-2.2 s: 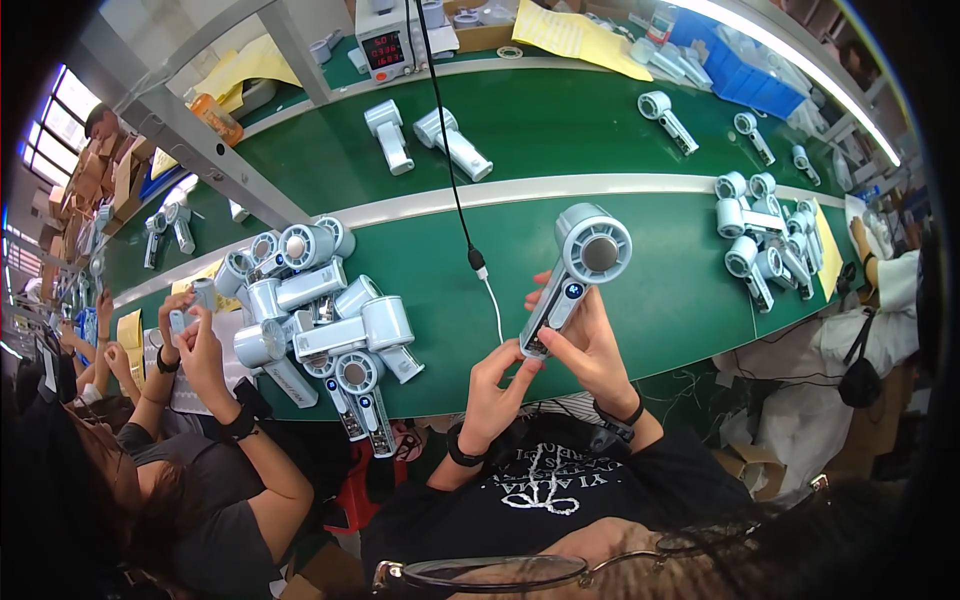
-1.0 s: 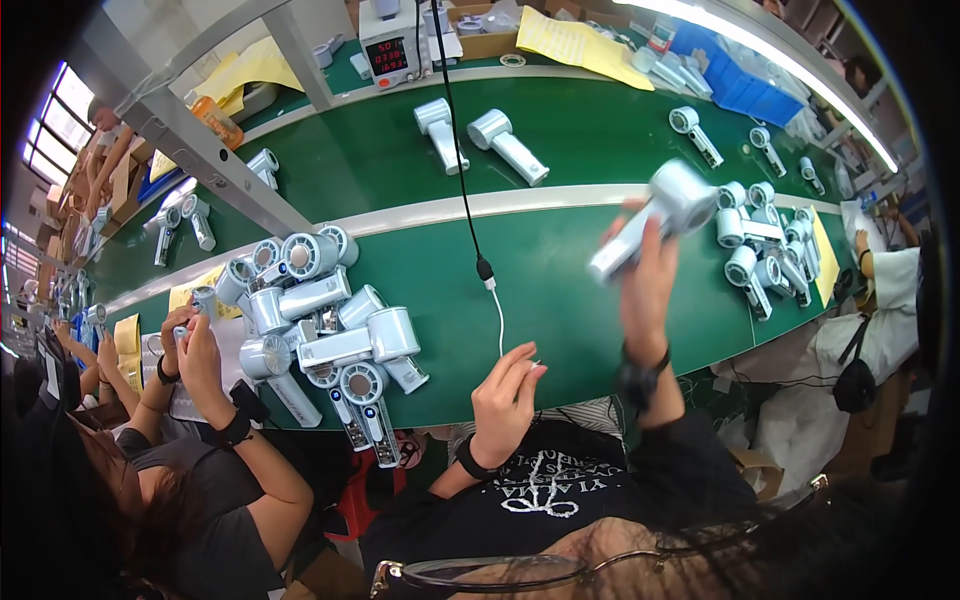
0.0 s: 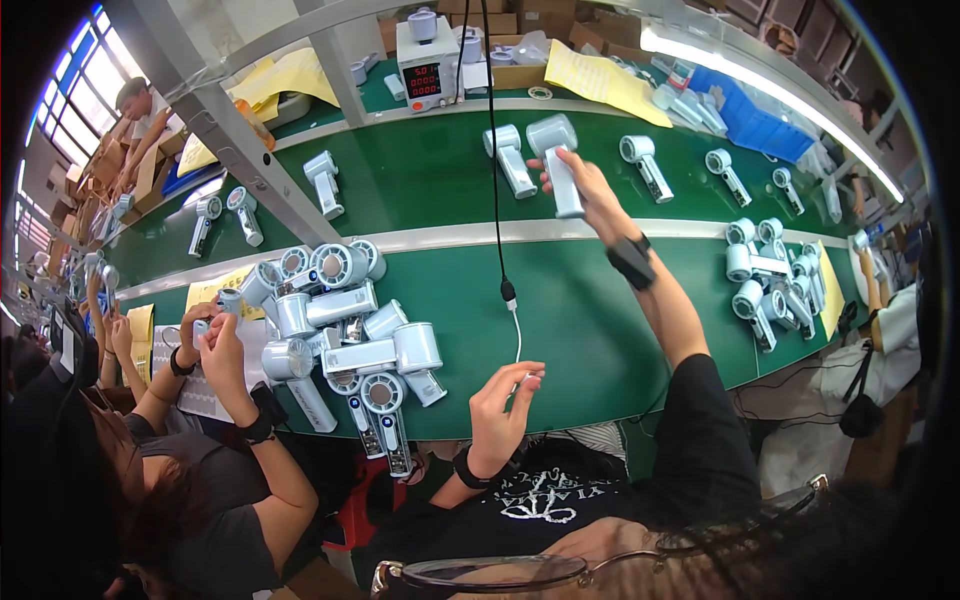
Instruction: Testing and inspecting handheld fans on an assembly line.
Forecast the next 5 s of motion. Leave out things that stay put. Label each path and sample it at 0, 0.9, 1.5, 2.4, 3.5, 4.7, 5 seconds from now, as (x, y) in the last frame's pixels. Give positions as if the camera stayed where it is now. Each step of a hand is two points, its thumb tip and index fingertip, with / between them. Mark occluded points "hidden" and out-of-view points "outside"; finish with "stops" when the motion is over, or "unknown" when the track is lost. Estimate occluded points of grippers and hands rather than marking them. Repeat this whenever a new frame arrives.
light blue handheld fan: (558, 162) (595, 311) (610, 308) (614, 302) (668, 154) stops
light blue handheld fan: (510, 159) (510, 159) (510, 159) (510, 159) (625, 151) (603, 300) (623, 308)
white charging cable: (519, 333) (531, 346) (531, 342) (531, 340) (528, 323) (545, 340) (535, 349)
left hand: (536, 376)/(537, 376) (573, 387)/(580, 395) (564, 388)/(575, 398) (566, 389)/(566, 393) (525, 353)/(534, 362) (585, 382)/(592, 395) (583, 386)/(589, 401)
right hand: (555, 158)/(550, 152) (589, 332)/(562, 291) (570, 351)/(577, 286) (573, 353)/(581, 285) (611, 159)/(632, 143) (597, 323)/(570, 294) (601, 337)/(586, 291)

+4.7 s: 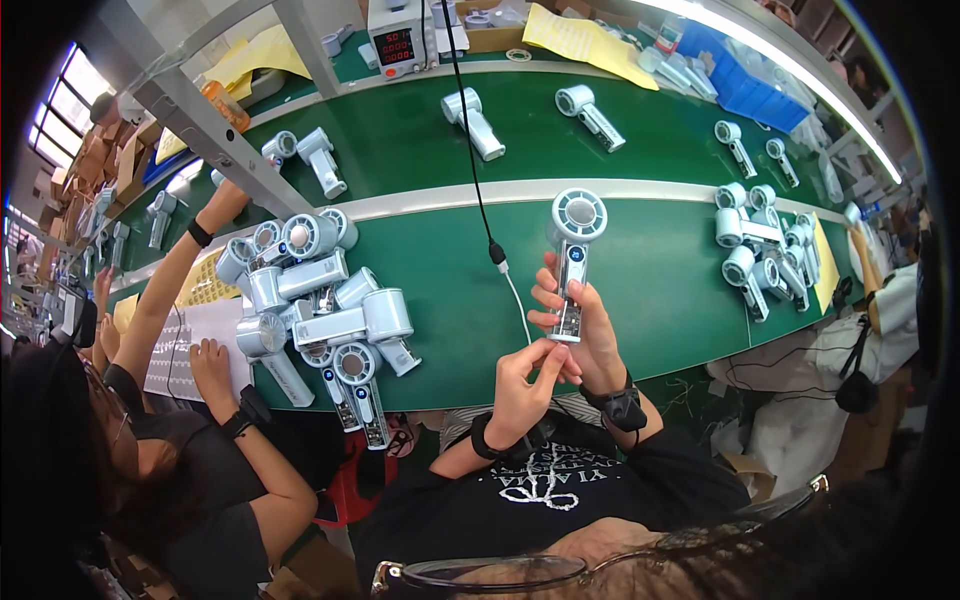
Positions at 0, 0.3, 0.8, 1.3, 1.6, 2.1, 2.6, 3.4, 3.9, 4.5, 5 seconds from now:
light blue handheld fan: (574, 259) (589, 268) (598, 259) (592, 253) (589, 255) (638, 145) (677, 123) stops
light blue handheld fan: (473, 122) (473, 122) (473, 122) (473, 122) (473, 122) (473, 122) (564, 110) (594, 239) (586, 254) (598, 264) (601, 266)
white charging cable: (519, 304) (509, 314) (511, 304) (508, 298) (508, 298) (494, 301) (501, 294) (508, 303) (516, 306) (508, 311) (503, 306)
left hand: (563, 348)/(571, 362) (561, 353)/(568, 368) (552, 353)/(560, 367) (533, 346)/(546, 355) (522, 345)/(534, 351) (486, 341)/(498, 355) (482, 326)/(492, 343) (562, 334)/(568, 345) (558, 343)/(568, 358) (558, 355)/(565, 365) (544, 353)/(550, 361)
right hand: (572, 285)/(545, 255) (576, 300)/(560, 252) (561, 315)/(558, 248) (548, 309)/(564, 243) (546, 310)/(566, 249) (582, 176)/(604, 147) (557, 127)/(575, 95) (587, 264)/(563, 234) (576, 278)/(559, 248) (572, 307)/(566, 241) (561, 311)/(571, 240)

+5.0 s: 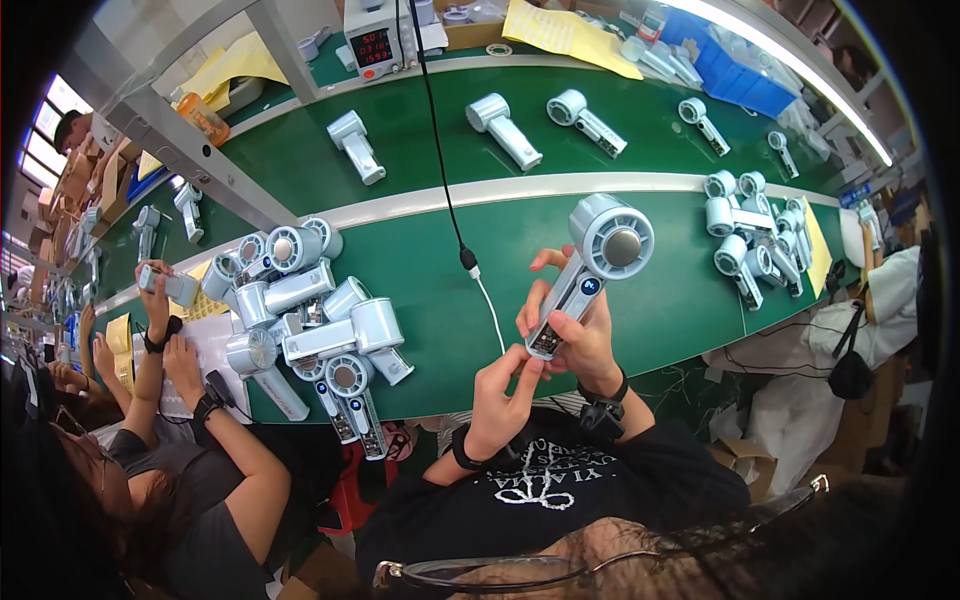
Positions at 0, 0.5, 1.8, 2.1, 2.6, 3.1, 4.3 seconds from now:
light blue handheld fan: (591, 273) (569, 263) (684, 127) stops
light blue handheld fan: (502, 130) (502, 130) (583, 106) (454, 113) (475, 196) (599, 274) (616, 289)
light blue handheld fan: (355, 147) (355, 147) (355, 147) (355, 147) (447, 177) (494, 251) (494, 251)
white charging cable: (492, 310) (485, 305) (480, 300) (480, 308) (457, 320) (487, 314) (501, 309)
left hand: (537, 357)/(543, 363) (526, 349)/(523, 349) (497, 341)/(503, 346) (497, 358)/(504, 363) (468, 368)/(482, 372) (550, 358)/(553, 366) (542, 362)/(547, 372)
right hand: (552, 316)/(559, 241) (571, 274)/(548, 242) (570, 126)/(590, 112) (464, 143)/(484, 109) (505, 221)/(510, 182) (591, 280)/(566, 238) (549, 324)/(563, 245)

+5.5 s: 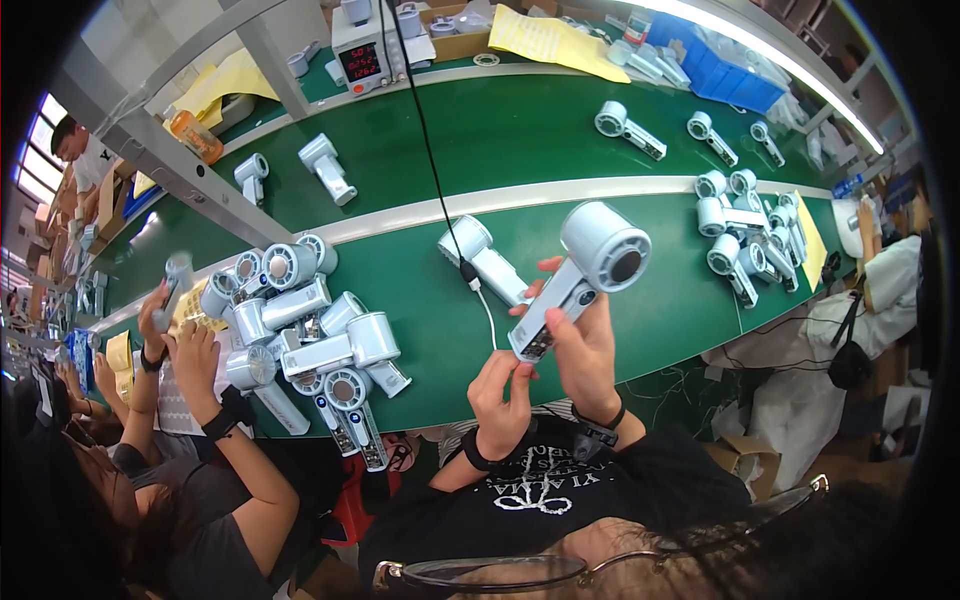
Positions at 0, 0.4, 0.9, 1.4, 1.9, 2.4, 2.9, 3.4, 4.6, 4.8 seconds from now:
light blue handheld fan: (581, 279) (540, 106) (687, 124) stops
light blue handheld fan: (483, 258) (483, 258) (480, 261) (593, 229) (573, 279) (570, 275) (579, 281) (572, 280) (635, 101) (587, 103)
white charging cable: (489, 315) (487, 314) (482, 317) (470, 314) (518, 309) (498, 320) (497, 319) (497, 321) (487, 309) (485, 303)
left hand: (524, 359)/(526, 365) (498, 356)/(504, 365) (468, 361)/(478, 364) (479, 367)/(489, 370) (559, 370)/(562, 372) (550, 364)/(556, 378) (539, 360)/(546, 376) (539, 370)/(547, 382) (490, 350)/(496, 363) (483, 343)/(491, 354)
right hand: (550, 308)/(563, 257) (547, 122)/(568, 91) (491, 286)/(498, 242) (600, 232)/(577, 221) (577, 302)/(544, 257) (556, 304)/(544, 255) (552, 311)/(555, 254) (542, 325)/(541, 258) (596, 115)/(607, 111) (584, 120)/(604, 101)

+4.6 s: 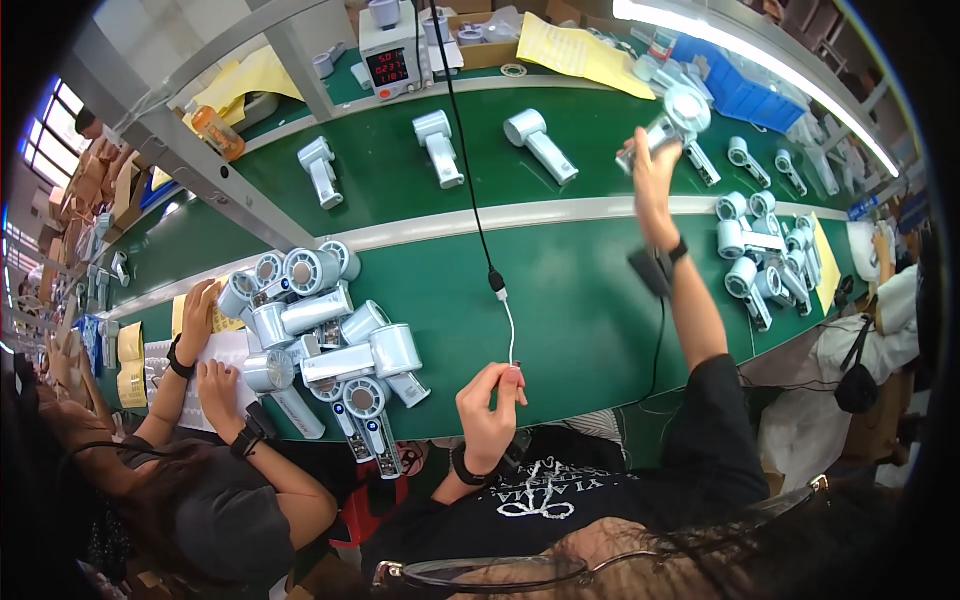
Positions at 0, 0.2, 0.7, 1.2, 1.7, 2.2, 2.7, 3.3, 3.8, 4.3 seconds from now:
light blue handheld fan: (666, 129) (616, 123) (635, 144) (635, 144) (641, 139) (642, 130) (642, 137) (659, 138) (675, 134) (683, 136)
light blue handheld fan: (540, 145) (540, 145) (566, 138) (535, 258) (543, 266) stops
light blue handheld fan: (438, 147) (438, 147) (438, 147) (438, 147) (438, 147) (438, 147) (438, 147) (551, 185) (567, 207) (567, 207)
left hand: (512, 367)/(517, 380) (507, 361)/(513, 371) (518, 365)/(522, 373) (522, 357)/(526, 364) (500, 354)/(508, 361) (502, 358)/(509, 365) (495, 358)/(502, 365) (492, 355)/(500, 362) (493, 347)/(501, 357) (486, 345)/(496, 354)
right hand: (624, 137)/(635, 132) (610, 138)/(631, 120) (564, 156)/(576, 141) (555, 281)/(552, 243) (645, 162)/(659, 147) (636, 156)/(651, 137) (614, 138)/(631, 110) (571, 218)/(568, 173) (677, 163)/(684, 139) (688, 160)/(694, 141)

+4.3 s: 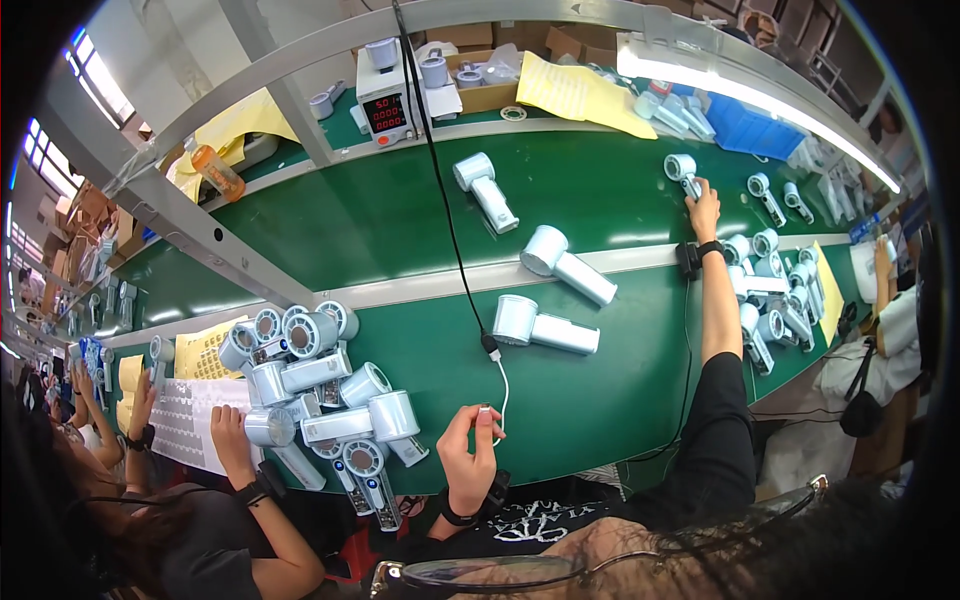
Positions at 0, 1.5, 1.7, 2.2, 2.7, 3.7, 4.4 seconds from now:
light blue handheld fan: (686, 177) (696, 234) stops
light blue handheld fan: (485, 190) (543, 183) (570, 192) (632, 382) (594, 389) (607, 396) (598, 379)
white charging cable: (506, 384) (503, 392) (497, 393) (509, 402) (530, 398) (509, 407) (509, 401)
left hand: (482, 410)/(493, 417) (487, 433)/(495, 437) (486, 436)/(494, 439) (569, 437)/(575, 443) (574, 445)/(582, 451) (555, 454)/(561, 455) (548, 444)/(552, 448)
right hand: (690, 199)/(696, 178) (545, 198)/(562, 171) (577, 191)/(578, 188) (623, 372)/(595, 337) (585, 391)/(561, 357) (570, 427)/(583, 355) (556, 418)/(586, 356)

